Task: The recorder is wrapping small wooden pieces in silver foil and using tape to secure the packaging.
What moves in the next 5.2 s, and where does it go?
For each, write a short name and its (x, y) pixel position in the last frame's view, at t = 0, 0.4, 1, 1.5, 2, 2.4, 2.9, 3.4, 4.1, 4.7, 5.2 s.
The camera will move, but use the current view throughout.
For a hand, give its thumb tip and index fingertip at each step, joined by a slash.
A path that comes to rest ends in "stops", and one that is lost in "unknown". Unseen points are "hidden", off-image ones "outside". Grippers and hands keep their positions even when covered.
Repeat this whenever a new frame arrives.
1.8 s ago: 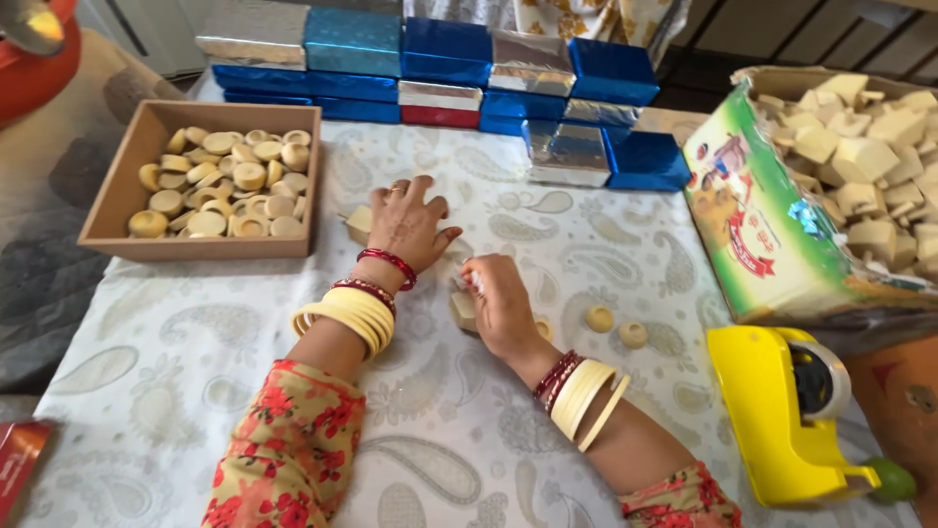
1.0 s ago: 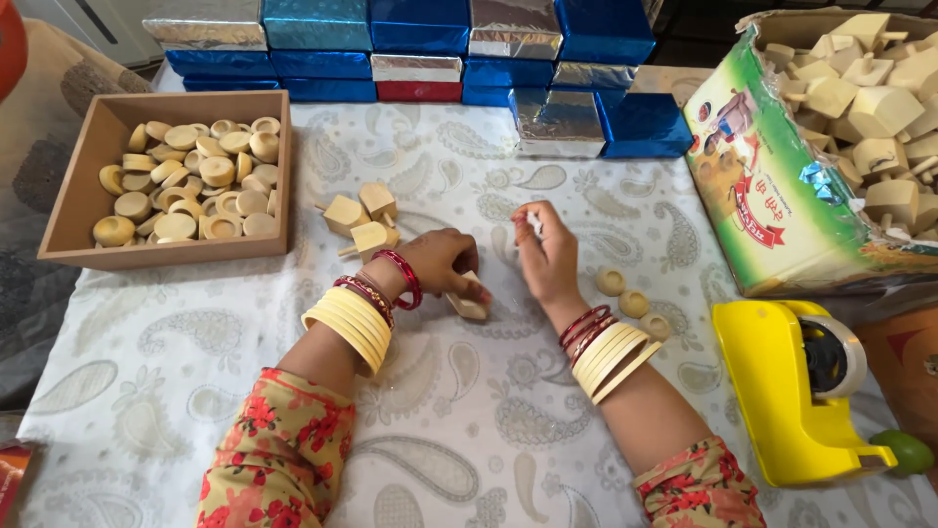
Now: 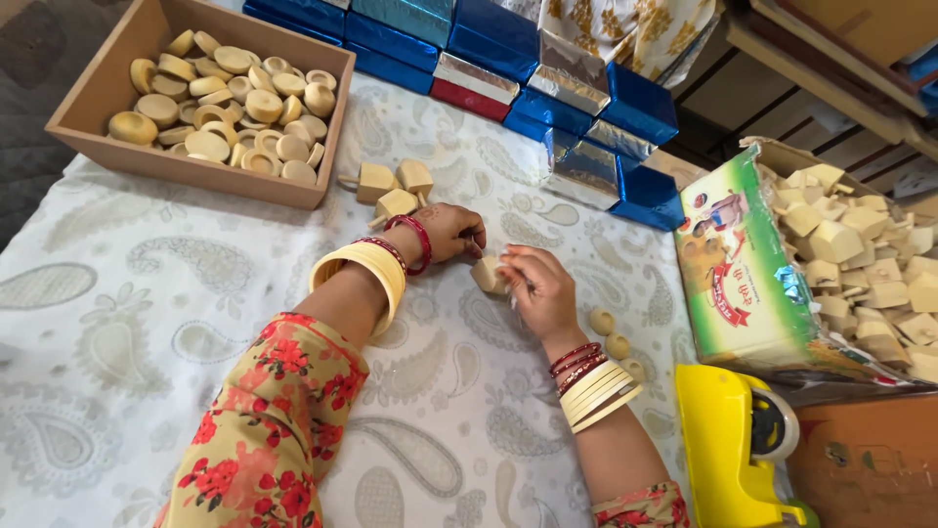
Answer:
faceted wooden spinning top: (491, 274) (489, 256) (495, 262) (498, 256) (500, 251) (497, 258) (503, 252) (492, 257) (499, 268) (496, 261) hidden
small crumpled white cloth: (509, 279) (509, 228) (502, 260) (498, 243) (520, 257) (511, 261) (529, 261) (502, 266) (505, 260) (504, 244) (504, 233)
right hand: (501, 270)/(502, 258) (511, 272)/(489, 252) (506, 278)/(495, 240) (509, 270)/(490, 246) (519, 266)/(513, 233) (517, 267)/(512, 251) (529, 270)/(526, 250) (505, 281)/(493, 239) (515, 291)/(506, 237) (513, 272)/(499, 267) (510, 272)/(498, 225)

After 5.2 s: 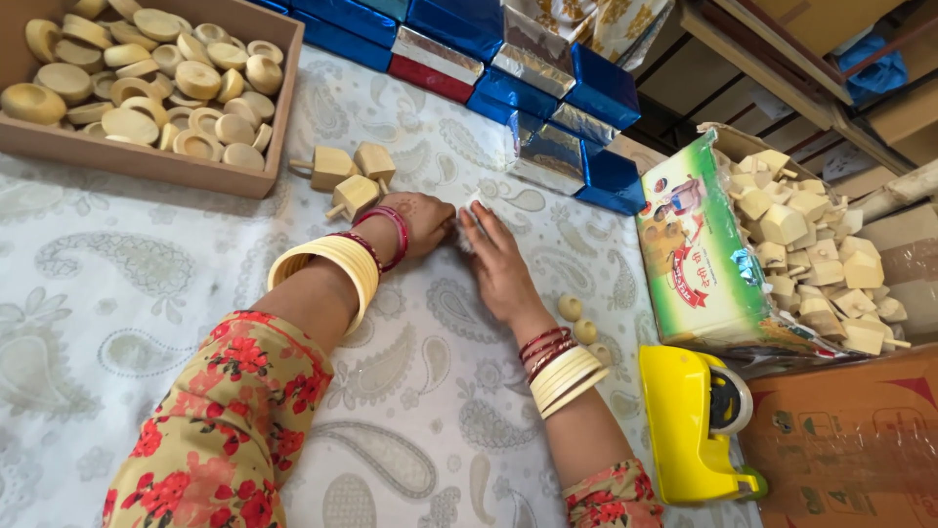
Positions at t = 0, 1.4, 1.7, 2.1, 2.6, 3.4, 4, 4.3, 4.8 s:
small crumpled white cloth: (469, 217) (503, 236) (469, 233) (519, 244) (472, 226) (478, 227) (501, 215) (473, 226) (504, 219)
left hand: (441, 229)/(441, 222) (461, 223)/(447, 223) (453, 221)/(448, 217) (459, 217)/(445, 221) (455, 225)/(442, 223) (451, 226)/(452, 220) (448, 221)/(451, 217) (447, 224)/(450, 218) (464, 231)/(456, 222)
right hand: (477, 257)/(462, 208) (517, 249)/(497, 219) (465, 256)/(457, 227) (514, 243)/(510, 227) (484, 261)/(469, 245) (474, 249)/(482, 205) (501, 232)/(508, 199) (473, 247)/(482, 221) (502, 235)/(506, 217)

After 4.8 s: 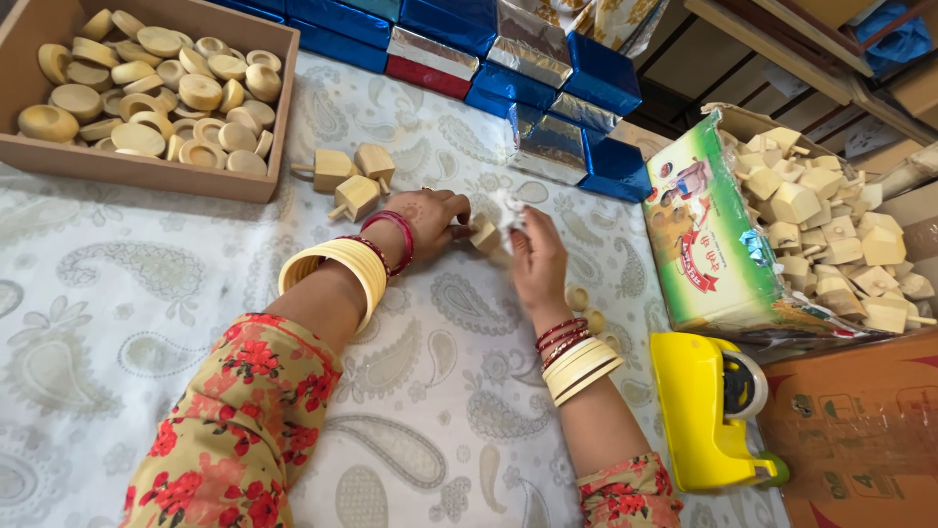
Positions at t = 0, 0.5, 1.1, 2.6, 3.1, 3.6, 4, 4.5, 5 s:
faceted wooden spinning top: (485, 235) (482, 227) (466, 233) (472, 240) (475, 238) (476, 242) (477, 251) (476, 240) (471, 241)
small crumpled white cloth: (509, 214) (516, 235) (486, 234) (498, 252) (494, 246) (494, 253) (500, 251) (498, 241) (483, 254)
left hand: (469, 228)/(461, 218) (493, 252)/(492, 209) (472, 255)/(480, 170) (478, 253)/(469, 219) (479, 256)/(478, 224) (475, 240)/(468, 221) (485, 262)/(473, 234) (478, 262)/(485, 222) (468, 257)/(477, 219)
right hand: (508, 230)/(511, 212) (515, 228)/(522, 218) (491, 250)/(492, 222) (516, 253)/(503, 238) (512, 256)/(504, 242) (513, 254)/(501, 242) (508, 256)/(501, 241) (493, 250)/(499, 239) (494, 257)/(492, 244)

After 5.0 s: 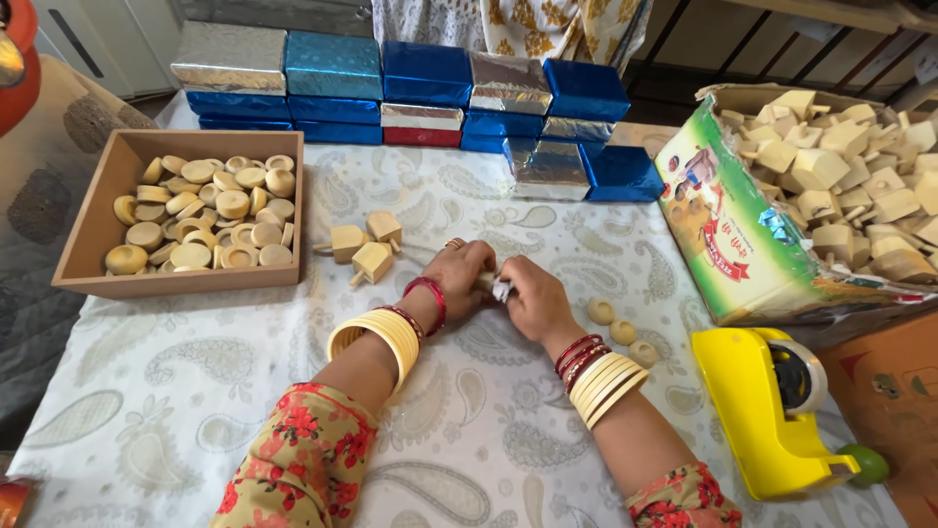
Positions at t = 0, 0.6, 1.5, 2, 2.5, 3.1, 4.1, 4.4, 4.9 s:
faceted wooden spinning top: (488, 280) (487, 274) (490, 276) (499, 277) (507, 278) hidden (500, 286) (505, 281) hidden
small crumpled white cloth: (501, 290) (501, 282) (510, 260) (487, 288) (534, 273) (498, 295) (512, 284) (528, 287) (498, 304)
left hand: (489, 296)/(490, 259) (494, 296)/(500, 256) (503, 295)/(492, 258) (479, 290)/(497, 253) (502, 297)/(507, 261) (497, 295)/(512, 265) (499, 303)/(506, 272) (507, 300)/(511, 265) (502, 309)/(508, 282)
right hand: (512, 292)/(506, 280) (512, 285)/(501, 268) (511, 275)/(513, 259) (496, 301)/(490, 292) (528, 266)/(527, 257) (512, 294)/(507, 284) (513, 288)/(517, 281) (522, 274)/(526, 273) (501, 304)/(503, 295)

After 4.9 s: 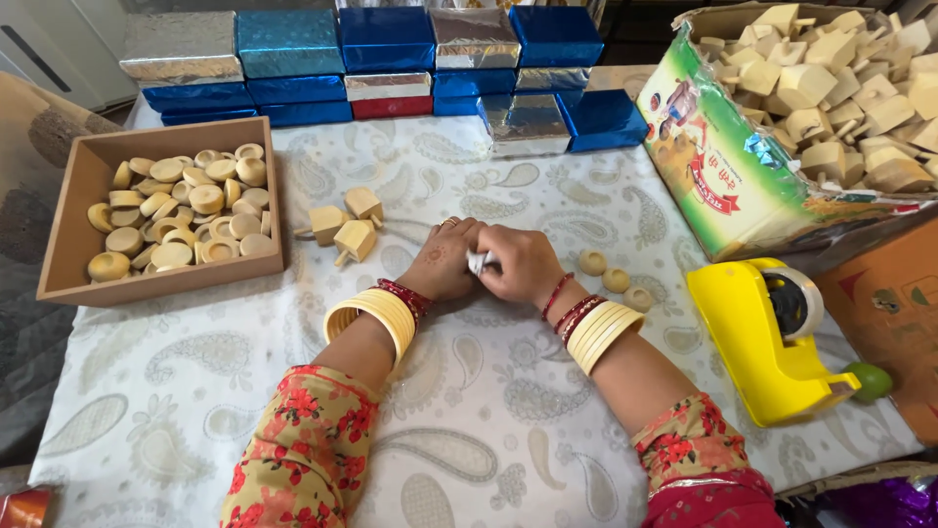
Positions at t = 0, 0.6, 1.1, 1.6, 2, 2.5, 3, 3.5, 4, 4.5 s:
small crumpled white cloth: (478, 263) (466, 278) (489, 230) (466, 262) (491, 229) (464, 276) (499, 222) (458, 280) (500, 223) (476, 279)
left hand: (485, 269)/(488, 241) (485, 269)/(493, 233) (480, 266)/(484, 230) (472, 264)/(486, 225) (482, 264)/(486, 232) (478, 272)/(496, 229) (490, 268)/(478, 231) (485, 277)/(502, 238) (493, 263)/(483, 241) (490, 272)/(506, 235)
right hand: (481, 263)/(482, 253) (473, 274)/(476, 275) (484, 242)/(493, 232) (480, 264)/(468, 258) (490, 237)/(494, 231) (477, 269)/(468, 264) (496, 233)/(496, 218) (473, 276)/(472, 274) (502, 232)/(506, 222) (488, 273)/(485, 272)

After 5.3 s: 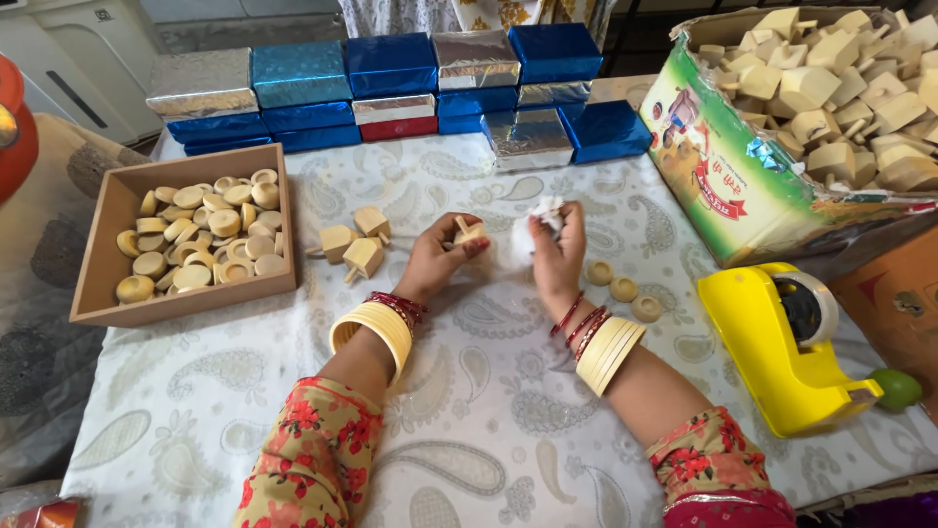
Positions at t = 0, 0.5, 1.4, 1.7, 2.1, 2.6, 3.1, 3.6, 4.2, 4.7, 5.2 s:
faceted wooden spinning top: (471, 239) hidden hidden (477, 251) (481, 255) (482, 261) (484, 251) stops
small crumpled white cloth: (539, 224) (465, 240) (459, 249) (495, 232) (470, 230) (483, 243) (478, 240) (498, 238) (493, 236) (496, 236) (498, 242)
left hand: (481, 242)/(478, 221) (471, 250)/(464, 213) (447, 242)/(453, 232) (460, 237)/(453, 244) (468, 237)/(458, 252) (463, 244)/(460, 247) (461, 242)/(455, 244) (454, 248)/(463, 235) (458, 242)/(455, 241) (456, 242)/(455, 241) (463, 249)/(464, 240)
right hand: (533, 217)/(543, 214) (495, 261)/(470, 216) (490, 266)/(454, 232) (493, 244)/(493, 230) (485, 246)/(478, 229) (496, 252)/(478, 222) (478, 257)/(472, 230) (509, 241)/(497, 228) (500, 252)/(478, 223) (494, 247)/(482, 229) (493, 259)/(481, 224)

